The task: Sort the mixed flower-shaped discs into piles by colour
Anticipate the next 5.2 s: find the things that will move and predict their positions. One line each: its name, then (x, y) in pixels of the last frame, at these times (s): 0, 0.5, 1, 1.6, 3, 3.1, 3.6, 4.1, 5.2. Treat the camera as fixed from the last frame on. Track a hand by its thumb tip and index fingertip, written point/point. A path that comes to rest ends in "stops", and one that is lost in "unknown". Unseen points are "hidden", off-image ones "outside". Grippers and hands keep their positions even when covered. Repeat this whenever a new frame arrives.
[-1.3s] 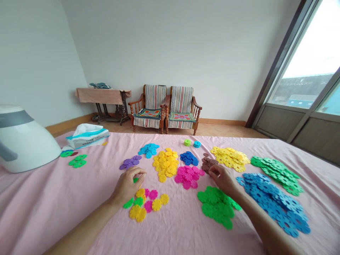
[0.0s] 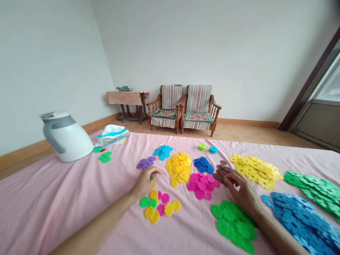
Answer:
pink flower disc: hidden (142, 187) (142, 187) (152, 181) hidden hidden hidden hidden hidden
left hand: (156, 175)/(161, 175) (145, 190)/(148, 184) (144, 189)/(147, 187) (152, 179)/(151, 183) (169, 213)/(167, 213) (169, 215)/(168, 213) (168, 210)/(171, 211) (175, 171)/(176, 170) (177, 163)/(175, 160)
right hand: (225, 180)/(224, 181) (201, 213)/(198, 218) (199, 217)/(198, 223) (216, 200)/(212, 200) (227, 190)/(226, 192) stops

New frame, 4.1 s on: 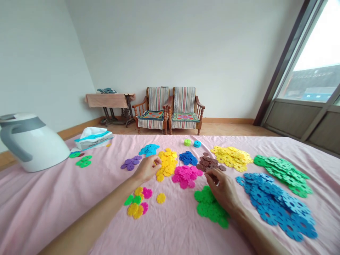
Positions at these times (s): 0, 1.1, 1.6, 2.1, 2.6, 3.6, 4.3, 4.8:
yellow flower disc: (137, 183) (137, 183) (137, 183) (138, 182) (148, 174) hidden hidden hidden
yellow flower disc: (139, 191) (139, 191) (139, 191) (139, 191) (139, 191) (139, 191) (159, 159) hidden
left hand: (160, 167)/(161, 165) (162, 158)/(161, 156) (135, 186)/(141, 183) (135, 186)/(139, 182) (148, 175)/(148, 172) (135, 196)/(140, 191) (161, 160)/(160, 158) (140, 197)/(142, 193)

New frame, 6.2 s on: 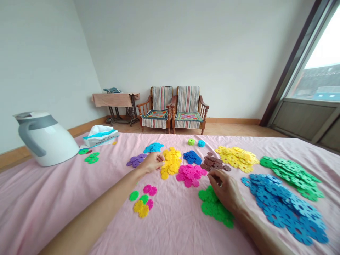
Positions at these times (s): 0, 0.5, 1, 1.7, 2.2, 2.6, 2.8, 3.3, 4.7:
pink flower disc: (147, 189) (147, 189) (160, 181) hidden hidden hidden hidden hidden hidden
pink flower disc: (152, 191) (152, 191) (152, 191) (153, 190) (155, 191) (182, 179) hidden hidden hidden
green flower disc: (134, 182) (134, 182) (134, 182) (134, 182) (134, 182) (134, 182) (134, 182) (134, 184) (192, 197)
left hand: (166, 164)/(164, 160) (146, 189)/(149, 186) (160, 184)/(161, 181) (153, 190)/(155, 188) (154, 192)/(155, 189) (178, 179)/(179, 177) (174, 177)/(175, 176) (134, 180)/(136, 176) (146, 171)/(148, 169)

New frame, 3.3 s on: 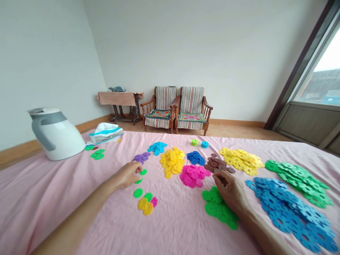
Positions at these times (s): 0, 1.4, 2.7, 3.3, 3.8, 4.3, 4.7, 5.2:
green flower disc: (139, 181) (196, 196) hidden hidden hidden hidden hidden hidden
green flower disc: (143, 172) hidden (195, 196) hidden hidden hidden hidden hidden
green flower disc: (139, 193) (139, 193) (139, 193) (139, 192) (139, 192) (165, 191) (202, 203) (202, 203)
left hand: (139, 177)/(141, 174) (150, 168)/(152, 167) (194, 201)/(196, 194) (188, 186)/(190, 185) (136, 194)/(143, 190) (165, 192)/(166, 190) (193, 195)/(198, 191) (151, 202)/(155, 196)

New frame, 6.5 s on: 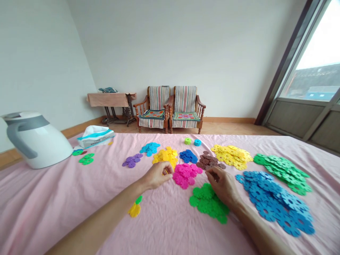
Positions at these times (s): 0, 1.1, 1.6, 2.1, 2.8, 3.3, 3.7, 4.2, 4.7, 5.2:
green flower disc: (139, 200) (137, 200) (185, 200) (190, 201) hidden hidden hidden hidden hidden hidden
yellow flower disc: (130, 209) (130, 209) (130, 209) (130, 209) (128, 211) (129, 211) (146, 182) hidden hidden hidden
yellow flower disc: (135, 210) (135, 210) (135, 210) (135, 210) (135, 214) (131, 225) (132, 223) (132, 223) (144, 207) hidden
left hand: (172, 177)/(173, 175) (136, 203)/(140, 197) (178, 196)/(180, 193) (130, 214)/(137, 204) (130, 218)/(133, 209) (131, 215)/(139, 213) (149, 182)/(153, 180) (127, 229)/(135, 219) (142, 208)/(145, 207) (159, 189)/(159, 190)

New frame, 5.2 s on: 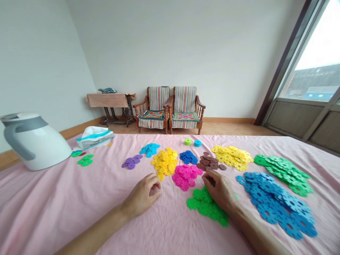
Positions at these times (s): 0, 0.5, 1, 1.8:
left hand: (160, 191)/(160, 192) (166, 189)/(167, 189) (169, 184)/(170, 185) (163, 193)/(169, 189)

